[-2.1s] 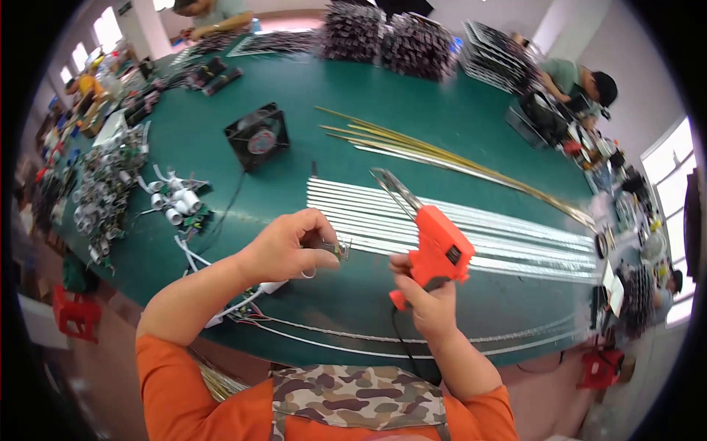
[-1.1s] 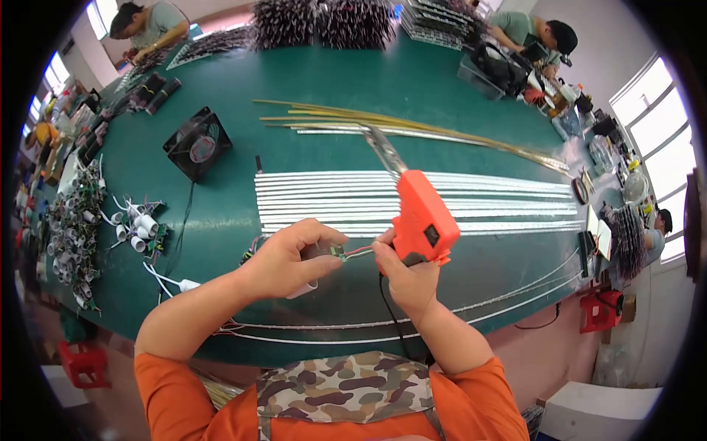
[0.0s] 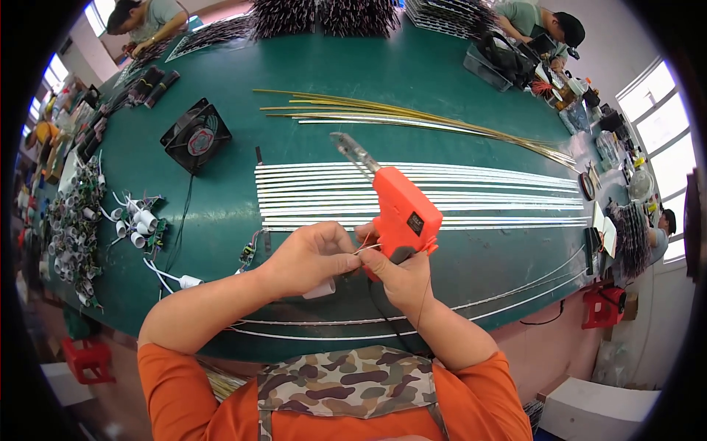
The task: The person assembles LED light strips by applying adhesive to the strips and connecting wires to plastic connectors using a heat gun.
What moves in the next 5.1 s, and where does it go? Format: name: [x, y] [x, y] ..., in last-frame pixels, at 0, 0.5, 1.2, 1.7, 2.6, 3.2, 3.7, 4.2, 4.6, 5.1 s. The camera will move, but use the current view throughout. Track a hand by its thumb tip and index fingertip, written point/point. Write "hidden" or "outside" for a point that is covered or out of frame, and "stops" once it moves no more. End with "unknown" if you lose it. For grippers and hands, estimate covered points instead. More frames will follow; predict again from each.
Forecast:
orange soldering gun: [405, 212] [412, 217] [436, 213] [423, 214] [392, 221] [362, 237] [350, 250] [366, 245] [361, 243] [360, 241]
white connector with cable and circuit board: [320, 287] [355, 254] [179, 245] [192, 233] [199, 233] stops
left hand: [357, 260]/[349, 256] [358, 260]/[351, 258] [241, 233]/[237, 230] [244, 230]/[246, 226] [250, 230]/[256, 222] [257, 236]/[263, 229] [257, 234]/[263, 230] [256, 233]/[263, 227] [256, 233]/[264, 226] [260, 229]/[262, 223]
right hand: [367, 248]/[371, 228] [368, 254]/[377, 233] [388, 247]/[396, 225] [381, 249]/[386, 236] [365, 269]/[367, 225] [348, 275]/[345, 246] [344, 284]/[339, 261] [349, 285]/[345, 261] [348, 280]/[345, 252] [347, 278]/[344, 249]

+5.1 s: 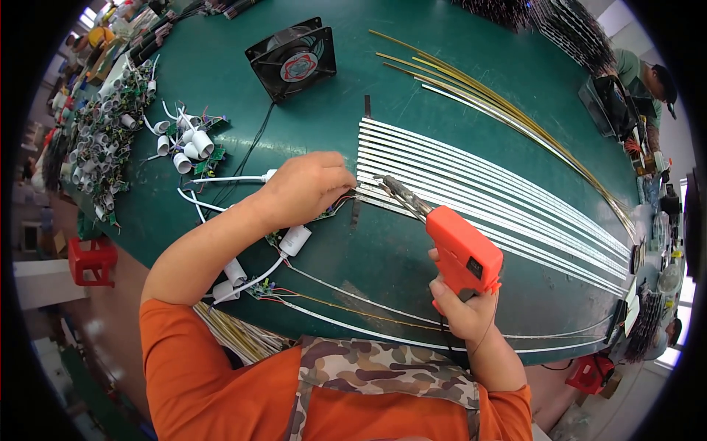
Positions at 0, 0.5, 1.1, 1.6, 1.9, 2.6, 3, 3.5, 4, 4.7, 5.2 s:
orange soldering gun: [463, 249] [451, 250] [464, 251] [467, 249] [471, 249] [453, 253] [444, 253] [440, 253] [440, 254] [473, 251] [527, 263]
right hand: [437, 284]/[442, 251] [430, 286]/[433, 253] [434, 287]/[440, 257] [440, 286]/[446, 252] [444, 284]/[450, 250] [433, 288]/[436, 255] [425, 287]/[428, 259] [423, 289]/[429, 257] [423, 290]/[429, 255] [443, 287]/[450, 254] [485, 299]/[502, 256]

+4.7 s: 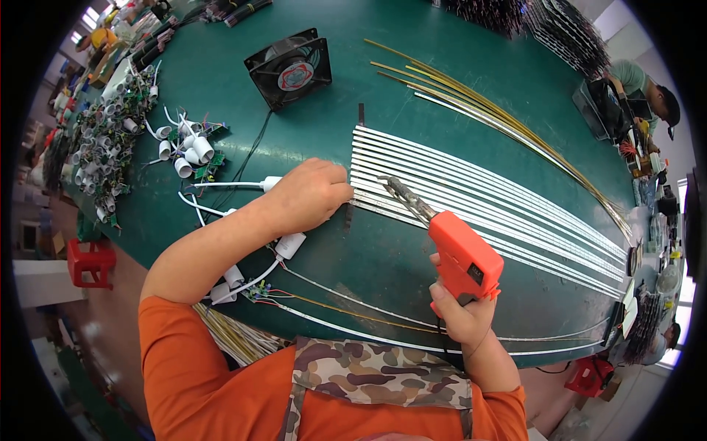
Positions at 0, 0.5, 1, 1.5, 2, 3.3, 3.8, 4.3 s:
orange soldering gun: [464, 254] [516, 264] [533, 261] [507, 263] [460, 261] [490, 265] [500, 259] [492, 253]
white connector with cable and circuit board: [272, 184] [269, 184] [252, 186] [264, 184] [270, 183] [270, 182] [256, 182] [231, 186]
left hand: [341, 199]/[343, 197] [341, 197]/[343, 194] [337, 197]/[342, 183] [340, 193]/[336, 189] [344, 191]/[339, 189] [343, 192]/[338, 189] [334, 189]/[328, 187] [327, 185]/[322, 184]
right hand: [435, 289]/[441, 257] [475, 300]/[492, 258] [497, 295]/[516, 254] [477, 296]/[492, 257] [437, 295]/[443, 258] [459, 295]/[471, 258] [472, 293]/[488, 256] [468, 287]/[484, 253]

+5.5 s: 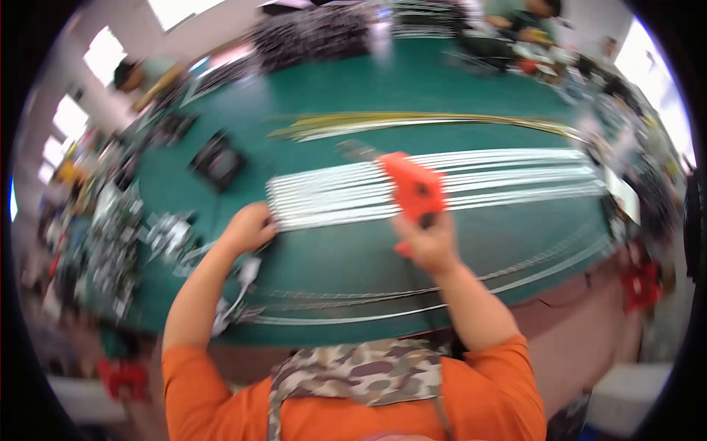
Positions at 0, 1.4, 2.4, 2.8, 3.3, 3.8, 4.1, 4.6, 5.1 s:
orange soldering gun: [415, 187] [428, 199] [425, 191] [413, 171] [402, 175] [401, 176] [407, 181] [413, 179] [415, 178]
long white LED strip: [458, 202] [458, 202] [458, 202] [458, 202] [458, 202] [458, 202] [480, 194] [476, 198] [483, 199]
long white LED strip: [458, 206] [458, 206] [458, 206] [458, 206] [458, 206] [458, 206] [481, 199] [476, 203] [483, 204]
left hand: [274, 227]/[270, 223] [249, 226]/[251, 222] [253, 228]/[255, 224] [258, 225]/[260, 221] [262, 229]/[260, 221] [263, 229]/[260, 225] [267, 238]/[263, 230] [272, 243]/[268, 236] [269, 246]/[266, 239]
right hand: [397, 217]/[399, 197] [422, 247]/[433, 192] [416, 227]/[425, 195] [399, 211]/[405, 187] [390, 211]/[393, 186] [391, 213]/[394, 189] [393, 214]/[398, 192] [398, 212]/[399, 187] [401, 208]/[403, 182]

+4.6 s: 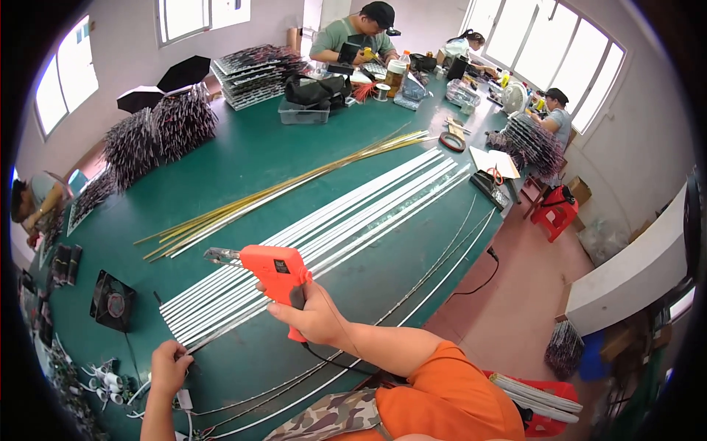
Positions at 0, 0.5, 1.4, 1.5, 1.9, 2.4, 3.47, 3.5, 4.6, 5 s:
orange soldering gun: [276, 272] [277, 271] [331, 233] [330, 233] [329, 233] [350, 230] [333, 228] [333, 228] [328, 232] [324, 235]
white connector with cable and circuit board: hidden hidden hidden hidden hidden [151, 406] [171, 425] stops
white connector with cable and circuit board: hidden hidden hidden hidden hidden hidden hidden hidden [117, 378] [98, 382]
long white LED strip: [353, 247] [362, 247] [382, 315] [383, 292] [388, 272] [303, 366] [300, 374] stops
long white LED strip: [356, 251] [364, 252] [385, 319] [386, 302] [393, 277] [309, 371] [304, 376] stops
left hand: [193, 361]/[186, 357] [191, 366]/[186, 361] [177, 409]/[178, 409] [170, 402]/[172, 404] [172, 408]/[175, 409] [195, 427]/[194, 426] [197, 424]/[194, 411] [186, 419]/[184, 405] [139, 393]/[125, 382] [105, 380]/[96, 368]
right hand: [274, 308]/[267, 283] [275, 304]/[269, 278] [314, 276]/[307, 244] [314, 275]/[307, 244] [311, 276]/[306, 240] [338, 269]/[336, 233] [327, 259]/[324, 229] [326, 258]/[323, 229] [324, 262]/[322, 235] [318, 267]/[316, 239]

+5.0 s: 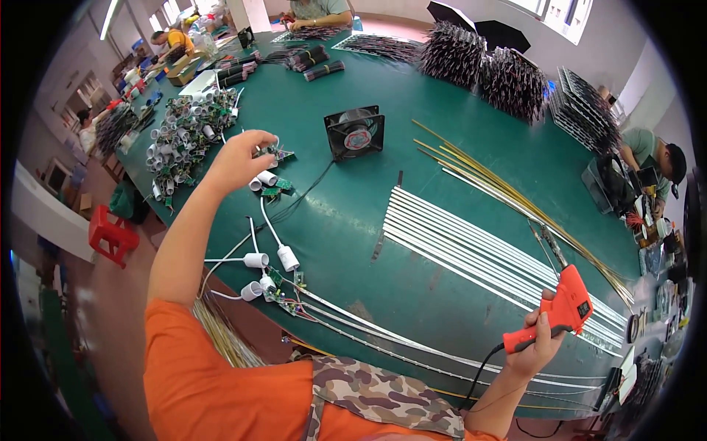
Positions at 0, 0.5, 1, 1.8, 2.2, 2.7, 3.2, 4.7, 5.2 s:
orange soldering gun: [569, 301] [566, 302] [570, 298] [573, 305] [572, 307] [573, 305] [564, 299] [574, 282] [549, 265]
white connector with cable and circuit board: [263, 154] [320, 199] [318, 203] [318, 203] [318, 203] [318, 203] [317, 208] [429, 323] [441, 332]
white connector with cable and circuit board: hidden hidden hidden [232, 283] [222, 253] [267, 266] [259, 276] hidden hidden
yellow-backed LED strip: [431, 388] [431, 388] [431, 388] [407, 357] [421, 342] [435, 375] [433, 370] hidden hidden
left hand: [272, 161]/[274, 144] [301, 211]/[308, 200] [260, 341]/[266, 330] [235, 308]/[237, 301] [214, 259]/[214, 256] [265, 293]/[269, 284] [316, 215]/[328, 193] [463, 293]/[469, 288] [473, 292]/[472, 291]
right hand: [545, 314]/[560, 294] [542, 316]/[558, 296] [549, 311]/[564, 288] [549, 319]/[564, 296] [549, 320]/[563, 298] [550, 320]/[565, 298] [541, 314]/[556, 293] [513, 283]/[537, 267] [491, 295]/[510, 261]

